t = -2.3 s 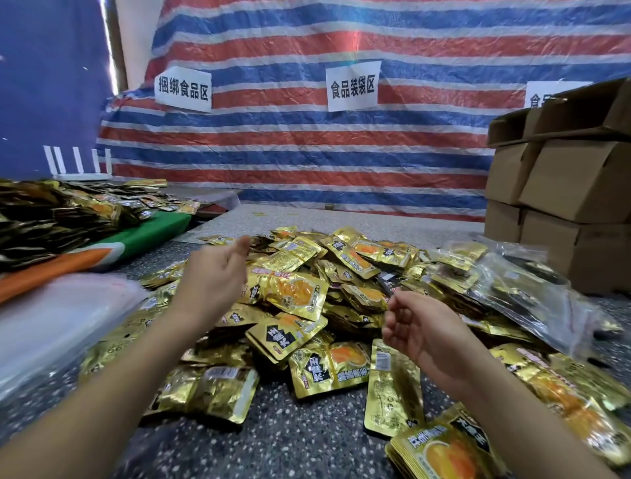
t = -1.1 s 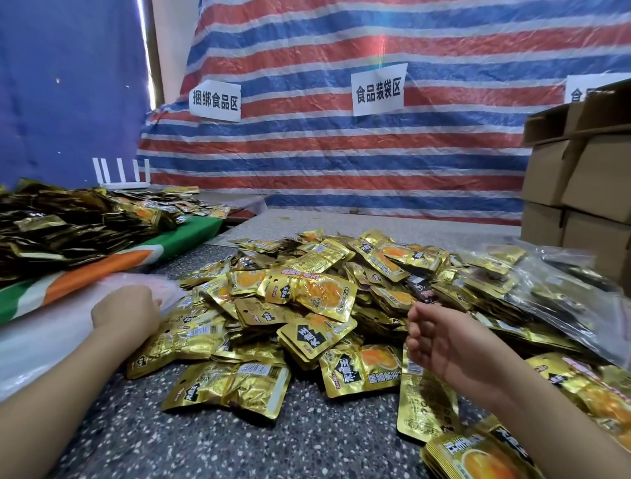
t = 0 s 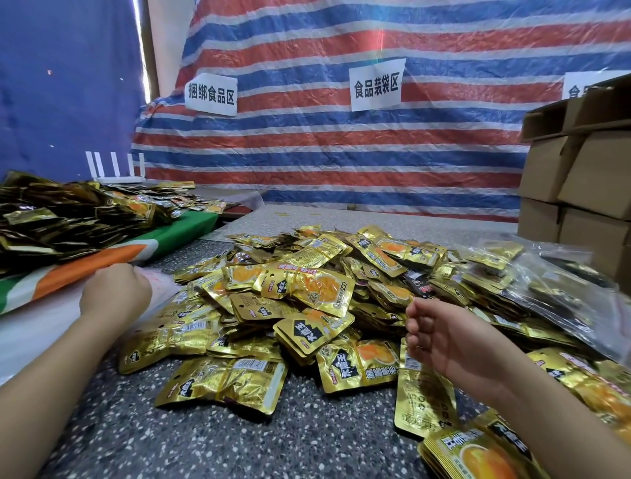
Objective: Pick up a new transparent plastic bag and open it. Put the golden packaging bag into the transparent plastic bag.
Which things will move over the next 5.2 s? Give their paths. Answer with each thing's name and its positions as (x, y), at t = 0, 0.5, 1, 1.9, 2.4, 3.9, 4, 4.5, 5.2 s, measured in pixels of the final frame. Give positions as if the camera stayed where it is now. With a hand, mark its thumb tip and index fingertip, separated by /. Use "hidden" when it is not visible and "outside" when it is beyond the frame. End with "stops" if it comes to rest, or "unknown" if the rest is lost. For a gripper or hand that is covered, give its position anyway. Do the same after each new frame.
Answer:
transparent zip plastic bag: (64, 331) (131, 304) (293, 311) (380, 300) (415, 283) (437, 283) (425, 284) (418, 300) (364, 275)
left hand: (131, 270)/(133, 286) (220, 244)/(219, 261) (362, 297)/(375, 287) (388, 314)/(397, 308) (353, 290)/(365, 297) (381, 325)/(386, 344) (358, 302)/(364, 321) (386, 348)/(393, 339) (276, 224)/(293, 262)
right hand: (406, 303)/(404, 316) (407, 302)/(402, 319) (407, 304)/(399, 321) (403, 301)/(392, 313) (431, 278)/(421, 289) (386, 318)/(391, 334) (403, 303)/(413, 321) (424, 303)/(424, 323) (497, 243)/(480, 283)

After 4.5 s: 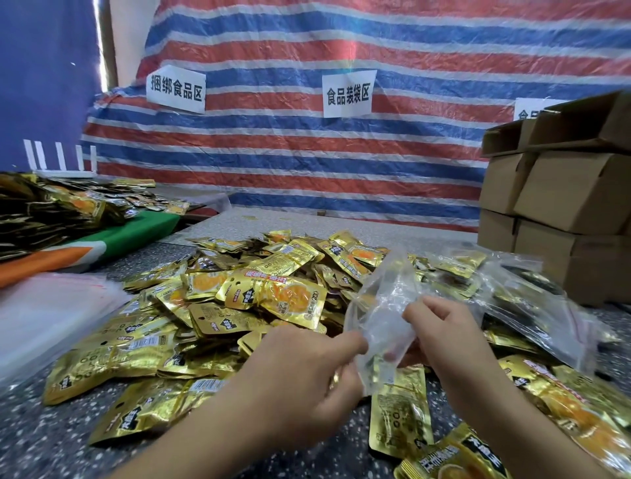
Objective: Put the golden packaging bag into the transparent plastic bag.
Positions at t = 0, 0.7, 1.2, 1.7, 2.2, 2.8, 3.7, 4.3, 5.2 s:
transparent zip plastic bag: (394, 311) (340, 284) (332, 305) (347, 341) (341, 348) (336, 365) (337, 354) (342, 373) (334, 342)
bundle of golden snack packets: hidden hidden hidden (373, 279) (393, 276) (378, 227) (377, 285) (344, 329) (319, 299)
left hand: (364, 365)/(369, 353) (244, 227)/(262, 270) (232, 221)/(242, 268) (272, 248)/(261, 293) (282, 253)/(260, 299) (300, 283)/(281, 312) (291, 268)/(309, 282) (325, 291)/(330, 301) (286, 268)/(291, 283)
right hand: (400, 313)/(399, 334) (473, 253)/(457, 294) (373, 314)/(359, 310) (363, 322)/(342, 285) (407, 259)/(395, 260) (393, 221)/(379, 201) (379, 282)/(370, 257) (338, 321)/(313, 288) (350, 287)/(335, 298)

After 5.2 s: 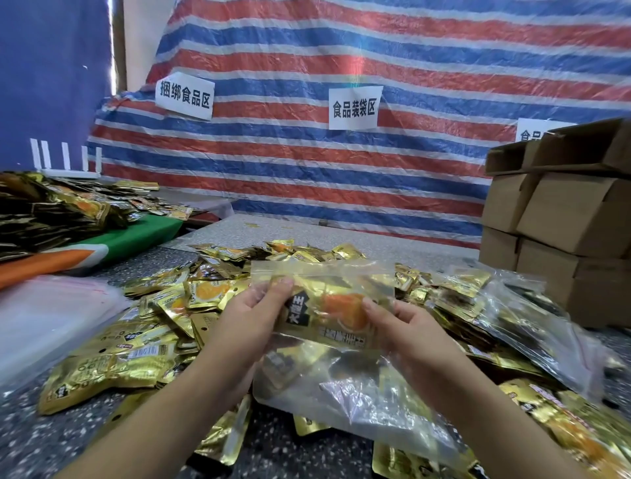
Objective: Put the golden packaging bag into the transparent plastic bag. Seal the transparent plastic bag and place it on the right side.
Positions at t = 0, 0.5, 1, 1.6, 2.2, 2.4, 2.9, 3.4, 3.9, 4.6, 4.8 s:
transparent zip plastic bag: (340, 360) (338, 344) (337, 340) (320, 349) (315, 357) (317, 362) (316, 370) (315, 372) (314, 377) (307, 388) (308, 387)
bundle of golden snack packets: (325, 314) (338, 389) (310, 429) (308, 424) (304, 435) (305, 437) (305, 440) (304, 441) (305, 442) (302, 446) (302, 447)
bundle of golden snack packets: hidden hidden hidden hidden (416, 285) (428, 284) (433, 252) (402, 275) (379, 280) (352, 302) (350, 301)
left hand: (293, 282)/(297, 297) (304, 283)/(313, 288) (307, 289)/(324, 300) (284, 272)/(311, 287) (289, 283)/(305, 296) (302, 296)/(312, 305) (317, 315)/(320, 320) (319, 318)/(321, 319) (328, 313)/(331, 314) (325, 307)/(336, 317) (318, 303)/(332, 319)
right hand: (358, 304)/(342, 315) (380, 290)/(364, 297) (391, 283)/(374, 288) (357, 357)/(354, 337) (429, 278)/(411, 290) (435, 278)/(421, 283) (454, 252)/(425, 241) (416, 275)/(407, 249) (394, 287)/(382, 259) (364, 303)/(353, 283) (364, 304)/(354, 282)

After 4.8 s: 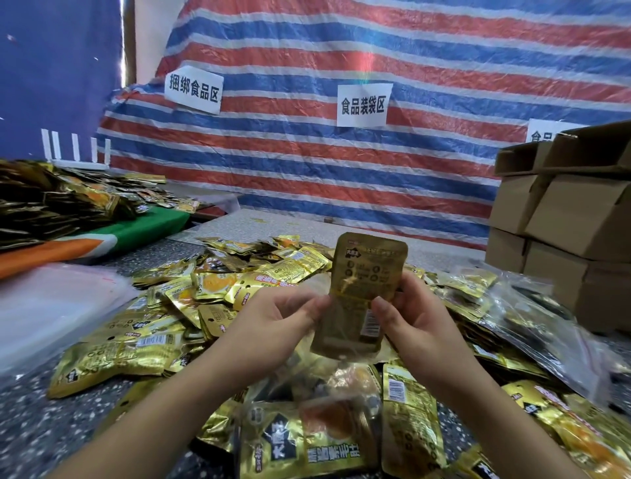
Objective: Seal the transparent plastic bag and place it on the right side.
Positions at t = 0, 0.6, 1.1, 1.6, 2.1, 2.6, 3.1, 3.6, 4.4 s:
transparent zip plastic bag: (315, 380) (315, 382) (317, 387) (325, 378) (324, 369) (328, 366) (326, 370) (323, 373) (321, 378)
bundle of golden snack packets: (359, 296) (355, 315) (339, 334) (341, 320) (329, 318) (328, 353) (324, 370) (321, 376) (325, 380)
left hand: (327, 297)/(340, 314) (323, 298)/(342, 314) (346, 312)/(336, 323) (316, 283)/(329, 286) (288, 261)/(310, 270) (288, 253)/(314, 271) (279, 261)/(300, 275) (276, 259)/(298, 273) (277, 261)/(298, 270)
right hand: (373, 300)/(363, 277) (363, 320)/(351, 309) (338, 341)/(363, 351) (376, 282)/(377, 321) (374, 293)/(366, 284) (395, 280)/(375, 291) (382, 289)/(370, 294) (366, 333)/(357, 329) (295, 267)/(302, 256)

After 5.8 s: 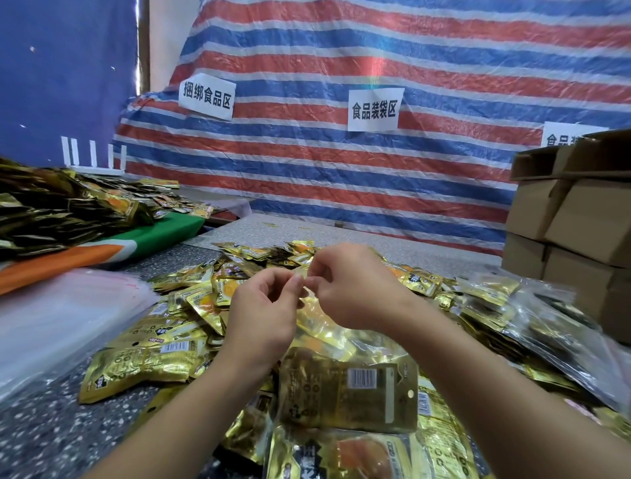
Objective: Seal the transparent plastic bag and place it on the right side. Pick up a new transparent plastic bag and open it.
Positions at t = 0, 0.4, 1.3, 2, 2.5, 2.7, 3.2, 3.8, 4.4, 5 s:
transparent zip plastic bag: (345, 385) (344, 384) (341, 372) (345, 373) (348, 375) (347, 374) (351, 380) (363, 360) (544, 306) (553, 316)
bundle of golden snack packets: (340, 456) (339, 455) (326, 448) (328, 449) (329, 450) (330, 450) (335, 449) (344, 433) (496, 280) (495, 281)
bundle of golden snack packets: (348, 391) (347, 390) (341, 387) (343, 386) (345, 387) (345, 387) (350, 388) (360, 359) (543, 298) (551, 309)
left hand: (297, 274)/(307, 284) (299, 274)/(313, 291) (294, 260)/(307, 274) (290, 263)/(306, 278) (288, 261)/(302, 276) (289, 263)/(304, 277) (319, 279)/(317, 283) (274, 247)/(291, 249) (276, 258)/(292, 268) (297, 278)/(306, 283)
right hand: (303, 274)/(309, 286) (305, 278)/(313, 291) (330, 278)/(345, 291) (390, 293)/(401, 306) (404, 302)/(416, 313) (406, 303)/(417, 314) (401, 294)/(399, 304) (377, 353)/(367, 352) (520, 301)/(497, 299) (483, 291)/(475, 294)

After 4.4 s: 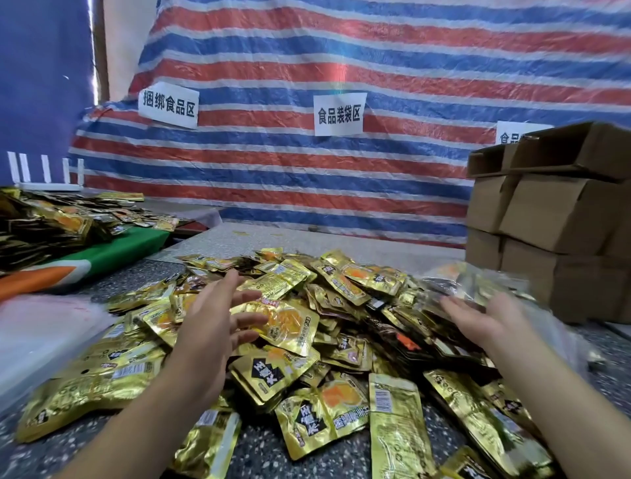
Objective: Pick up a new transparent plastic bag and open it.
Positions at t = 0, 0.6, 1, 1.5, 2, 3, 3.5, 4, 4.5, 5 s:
transparent zip plastic bag: (493, 296) (499, 308) stops
transparent zip plastic bag: hidden hidden hidden hidden hidden outside outside (246, 362) (321, 349) (380, 282)
left hand: (230, 270)/(250, 278) (254, 289)/(264, 293) (253, 288)/(263, 310) (204, 260)/(194, 299) (65, 334)/(52, 348) (45, 308)/(41, 334) (136, 278)/(139, 285) (325, 325)/(343, 314) (378, 391)/(400, 351) (319, 327)/(317, 297)
right hand: (474, 293)/(455, 293) (438, 287)/(431, 290) (404, 288)/(399, 304) (363, 335)/(363, 351) (371, 326)/(371, 361) (366, 334)/(367, 365) (364, 335)/(364, 365) (366, 334)/(363, 359) (378, 307)/(368, 355) (432, 295)/(418, 298)

